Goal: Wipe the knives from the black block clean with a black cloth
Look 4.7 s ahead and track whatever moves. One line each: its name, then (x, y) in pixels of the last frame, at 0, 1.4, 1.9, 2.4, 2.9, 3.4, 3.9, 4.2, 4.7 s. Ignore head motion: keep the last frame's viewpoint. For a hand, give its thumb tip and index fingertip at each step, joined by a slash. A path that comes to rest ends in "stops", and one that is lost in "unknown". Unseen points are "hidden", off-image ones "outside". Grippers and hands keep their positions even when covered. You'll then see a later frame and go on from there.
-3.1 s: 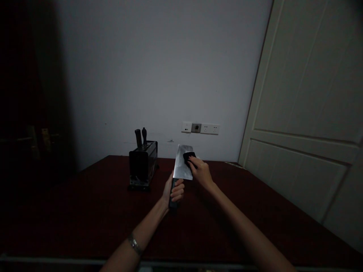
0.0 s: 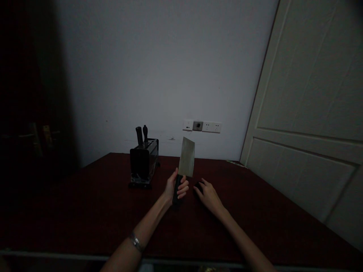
steel cleaver with black handle: (185, 166) (188, 167) (187, 167) (190, 169) (190, 169) (189, 168) (193, 169) (195, 168) (196, 167)
black cloth with white side: (199, 187) (209, 190) (209, 190) (209, 190) (209, 190) (209, 190) (209, 190) (209, 190) (193, 180)
left hand: (179, 169)/(181, 182) (189, 175)/(193, 181) (188, 176)/(194, 180) (191, 177)/(197, 183) (187, 173)/(197, 182) (175, 168)/(193, 183) (183, 177)/(188, 188) (186, 185)/(187, 186) unknown
right hand: (196, 188)/(197, 185) (197, 192)/(198, 192) (190, 181)/(185, 189) (188, 178)/(183, 188) (183, 182)/(182, 184) (189, 178)/(187, 185) (200, 174)/(195, 185) (202, 176)/(200, 186) (203, 176)/(200, 185)

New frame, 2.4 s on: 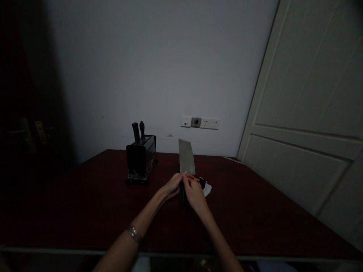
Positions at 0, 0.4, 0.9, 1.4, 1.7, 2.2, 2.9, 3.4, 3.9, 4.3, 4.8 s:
black cloth with white side: (204, 185) (204, 185) (204, 185) (204, 185) (204, 185) (188, 176) (171, 166) (187, 152) (180, 144) (181, 146) (182, 149)
left hand: (187, 173)/(194, 179) (184, 169)/(194, 178) (172, 164)/(189, 179) (180, 173)/(185, 184) (183, 181)/(184, 182) unknown
right hand: (184, 174)/(180, 184) (180, 178)/(179, 180) (186, 174)/(184, 181) (197, 170)/(191, 181) (198, 172)/(196, 182) (199, 172)/(197, 181) (198, 169)/(197, 179) (196, 170)/(195, 181) (193, 171)/(193, 185) stops

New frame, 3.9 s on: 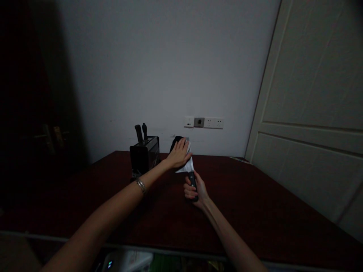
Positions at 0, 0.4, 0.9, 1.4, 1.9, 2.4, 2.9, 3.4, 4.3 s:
black cloth with white side: (178, 144) (179, 146) (181, 149) (179, 150) (179, 151) (177, 150) (178, 151) (180, 151) (185, 154)

